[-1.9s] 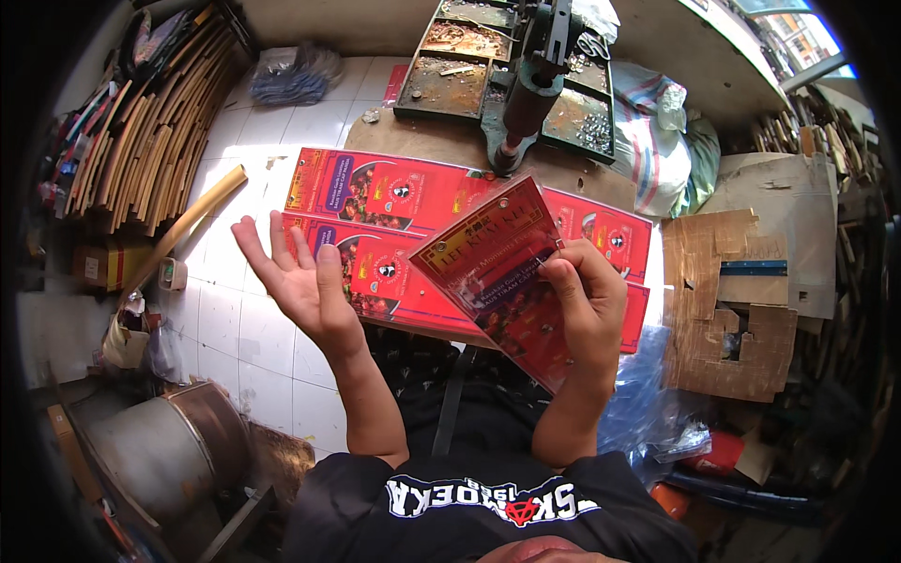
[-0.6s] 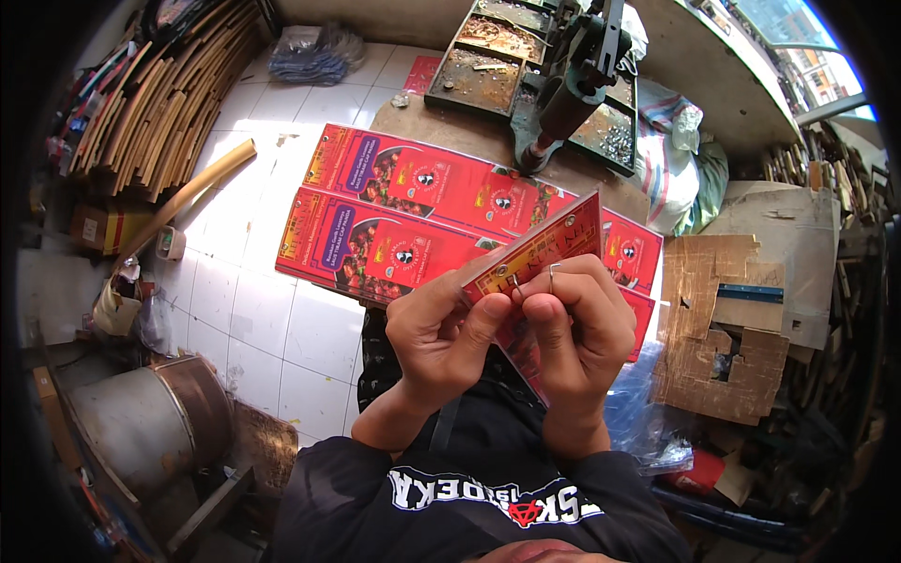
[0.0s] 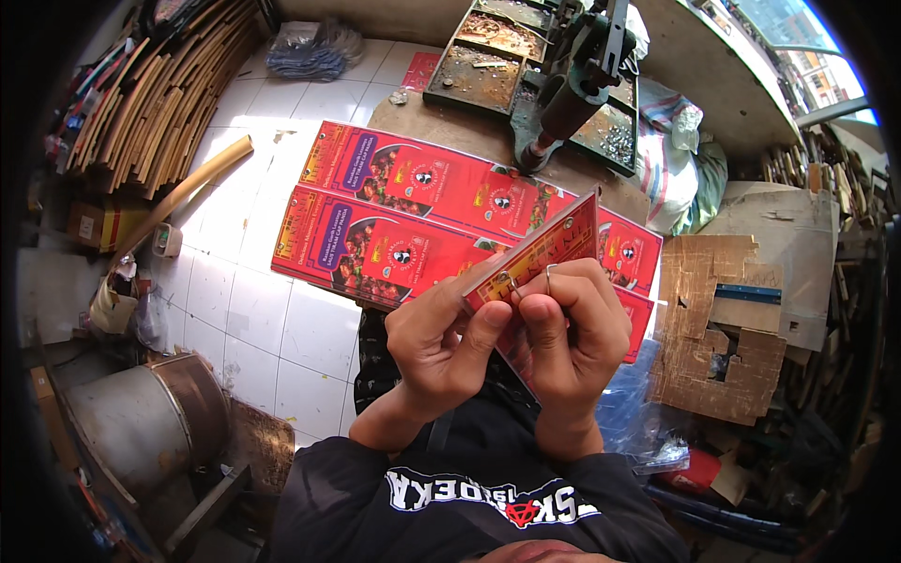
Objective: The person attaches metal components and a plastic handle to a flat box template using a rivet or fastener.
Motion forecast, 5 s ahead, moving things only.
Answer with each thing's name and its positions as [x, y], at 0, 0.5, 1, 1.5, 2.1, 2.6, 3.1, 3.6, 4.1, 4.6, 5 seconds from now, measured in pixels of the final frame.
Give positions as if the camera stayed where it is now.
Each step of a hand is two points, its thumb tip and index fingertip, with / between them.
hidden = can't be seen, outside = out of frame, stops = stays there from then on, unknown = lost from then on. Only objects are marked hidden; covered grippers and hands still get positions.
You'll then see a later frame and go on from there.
red printed laminated strip with grey back: [532, 274] [532, 267] [530, 263] [527, 263] [524, 261] [530, 251] [531, 253] [528, 248] [525, 287] [532, 301] [477, 374]
small metal wire hanger: [532, 279] [529, 277] [526, 270] [521, 270] [520, 266] [510, 264] [521, 267] [511, 262] [562, 273] [579, 278] [580, 372]
left hand: [499, 304]/[488, 256] [500, 302]/[491, 257] [490, 294]/[484, 249] [495, 293]/[490, 250] [488, 288]/[488, 248] [488, 285]/[485, 246] [487, 285]/[484, 243] [487, 282]/[485, 243] [486, 276]/[485, 237] [451, 255]/[461, 227] [421, 251]/[458, 270]
right hand: [520, 293]/[530, 292] [518, 286]/[529, 282] [514, 278]/[525, 278] [509, 274]/[525, 273] [507, 277]/[518, 276] [501, 273]/[513, 269] [506, 273]/[519, 272] [503, 273]/[518, 261] [537, 281]/[544, 276] [576, 286]/[574, 284] [573, 402]/[568, 375]

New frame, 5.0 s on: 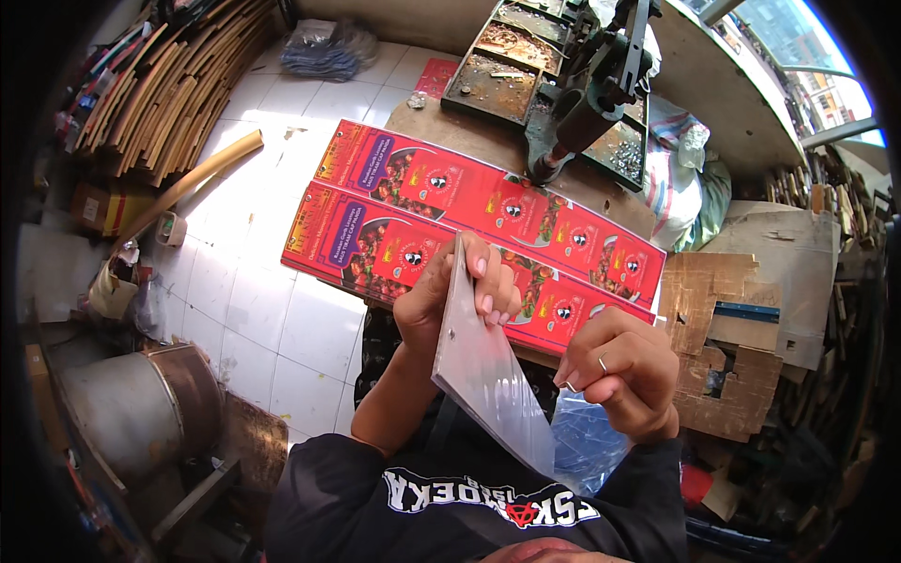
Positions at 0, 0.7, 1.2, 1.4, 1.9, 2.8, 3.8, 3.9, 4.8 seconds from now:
red printed laminated strip with grey back: [487, 374] [467, 389] [469, 384] [469, 383] [470, 386] [467, 392] [466, 390] stops
small metal wire hanger: [588, 374] [501, 298] [499, 297] [503, 293] [501, 300] [497, 296] [495, 301] [498, 289] [489, 289]
left hand: [439, 252]/[473, 273] [436, 280]/[471, 296] [444, 281]/[478, 300] [448, 282]/[480, 300] [444, 285]/[477, 302] [438, 283]/[475, 300] [440, 278]/[476, 295] [446, 278]/[478, 296] [439, 274]/[472, 294]
right hand: [582, 403]/[576, 378] [510, 310]/[500, 309] [508, 310]/[499, 309] [513, 304]/[501, 308] [515, 308]/[503, 314] [497, 303]/[495, 313] [502, 299]/[497, 314] [501, 292]/[496, 308] [496, 291]/[493, 310]

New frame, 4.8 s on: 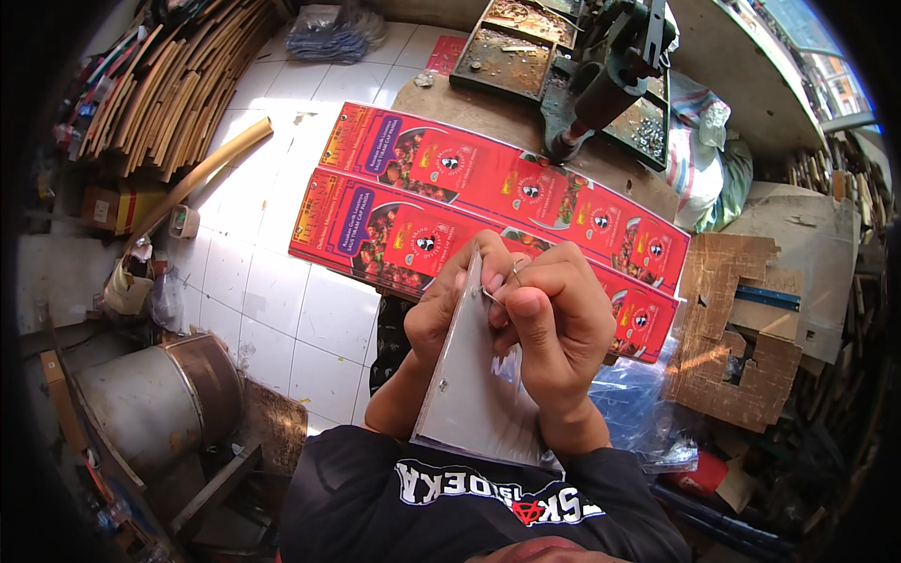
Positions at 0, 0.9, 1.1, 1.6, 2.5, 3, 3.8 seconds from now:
red printed laminated strip with grey back: [474, 388] [475, 390] [475, 390] [475, 390] [538, 345] [562, 311] [557, 281]
small metal wire hanger: [504, 284] [504, 284] [506, 284] [504, 286] [638, 285] [608, 343] [544, 302]
left hand: [449, 267]/[486, 287] [450, 270]/[488, 286] [446, 268]/[488, 283] [445, 270]/[487, 285] [460, 244]/[488, 252] [521, 275]/[494, 226] [524, 323]/[505, 252]
right hand: [512, 288]/[508, 306] [518, 295]/[507, 294] [521, 297]/[509, 295] [523, 296]/[505, 296] [654, 318]/[620, 298] [588, 356]/[602, 332] [529, 309]/[544, 297]

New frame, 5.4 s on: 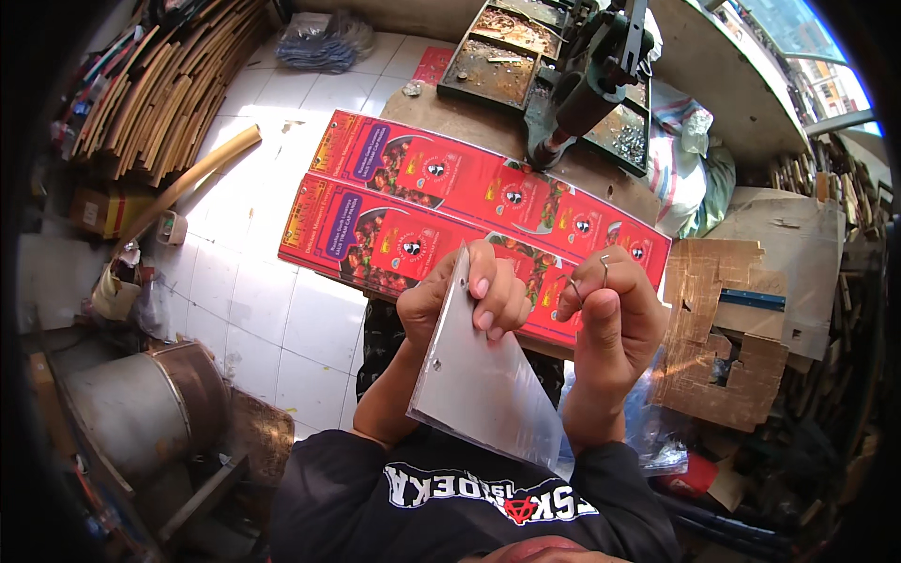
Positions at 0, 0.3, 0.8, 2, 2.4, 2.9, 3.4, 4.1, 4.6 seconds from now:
red printed laminated strip with grey back: [486, 383] [474, 391] [454, 371] [501, 312] [485, 309] [486, 310] [517, 305] [509, 298] [492, 303]
small metal wire hanger: [591, 277] [546, 276] [505, 352] [527, 326] [514, 328] [513, 329] [539, 309] [539, 298] [528, 304]
left hand: [444, 263]/[476, 288] [444, 295]/[461, 311] [402, 248]/[432, 262] [458, 271]/[441, 251] [433, 257]/[421, 249] [440, 252]/[423, 254] [452, 274]/[456, 266] outside outside
right hand: [607, 293]/[583, 291] [553, 283]/[540, 286] [517, 353]/[511, 362] [529, 337]/[540, 331] [513, 340]/[523, 332] [514, 340]/[524, 331] [544, 320]/[549, 315] [544, 306]/[550, 303] [533, 309]/[539, 308]

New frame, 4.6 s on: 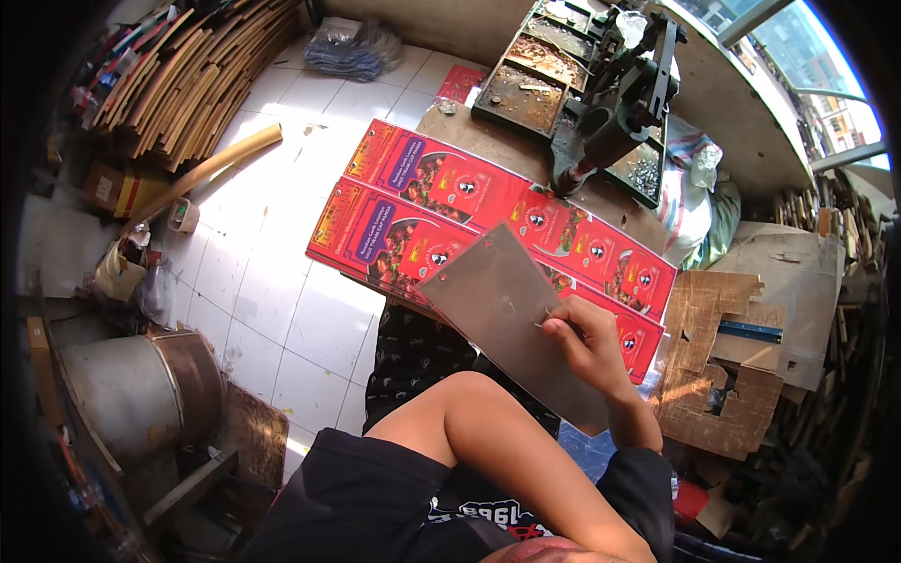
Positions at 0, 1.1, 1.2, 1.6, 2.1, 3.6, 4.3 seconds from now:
red printed laminated strip with grey back: [510, 317] [547, 310] [558, 309] [541, 305] [529, 307] [506, 328] [499, 329]
small metal wire hanger: [543, 320] [581, 327] [574, 327] [553, 329] [538, 324] [523, 326] [516, 329]
left hand: outside [443, 477]/[465, 465] [520, 321]/[529, 302] [496, 234]/[515, 221] [485, 234]/[503, 219] [451, 251]/[459, 231] [448, 250]/[456, 224]
right hand: [548, 324]/[553, 323] [585, 332]/[588, 334] [580, 333]/[582, 335] [556, 337]/[563, 337] [541, 333]/[548, 333] [526, 339]/[532, 341] [521, 344]/[527, 341]

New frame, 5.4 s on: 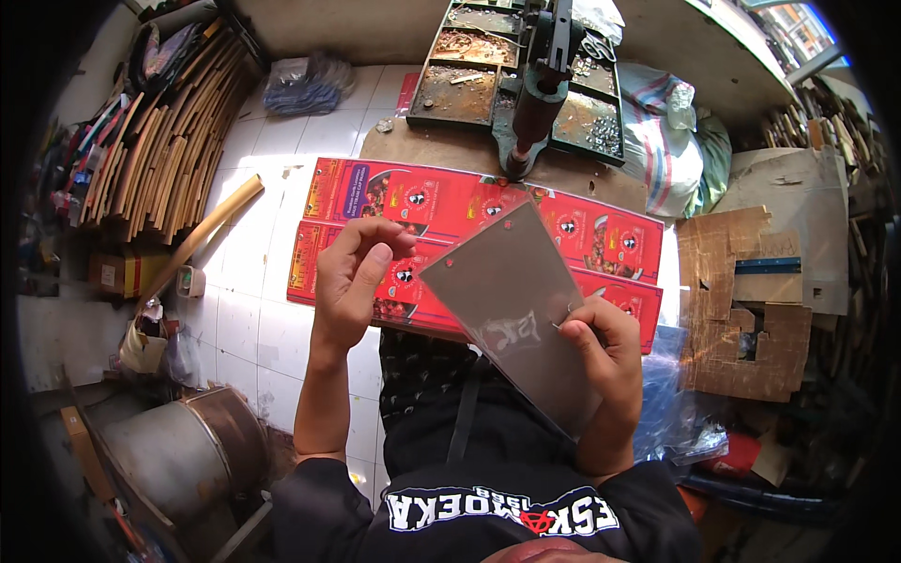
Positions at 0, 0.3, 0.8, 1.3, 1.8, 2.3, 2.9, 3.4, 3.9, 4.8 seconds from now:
red printed laminated strip with grey back: [521, 310] [504, 320] [511, 311] [520, 302] [527, 302] [518, 296] [512, 279] [512, 279] [515, 285] [490, 319]
small metal wire hanger: [562, 318] [543, 330] [553, 321] [562, 310] [572, 303] [545, 300] [503, 277] [510, 290] [503, 302] [547, 295]
left hand: [384, 246]/[398, 229] [472, 249]/[476, 224] [459, 274]/[458, 208] [468, 284]/[472, 250] [478, 300]/[480, 250] [470, 285]/[467, 248] [489, 312]/[473, 256] [487, 323]/[472, 268] [491, 325]/[476, 268] [438, 309]/[455, 263]
right hand: [565, 324]/[571, 328] [547, 339]/[553, 340] [556, 325]/[561, 329] [564, 315]/[568, 323] [579, 304]/[574, 316] [526, 314]/[540, 299] [496, 287]/[510, 281] [495, 303]/[512, 296] [493, 312]/[509, 309] [528, 313]/[528, 307]

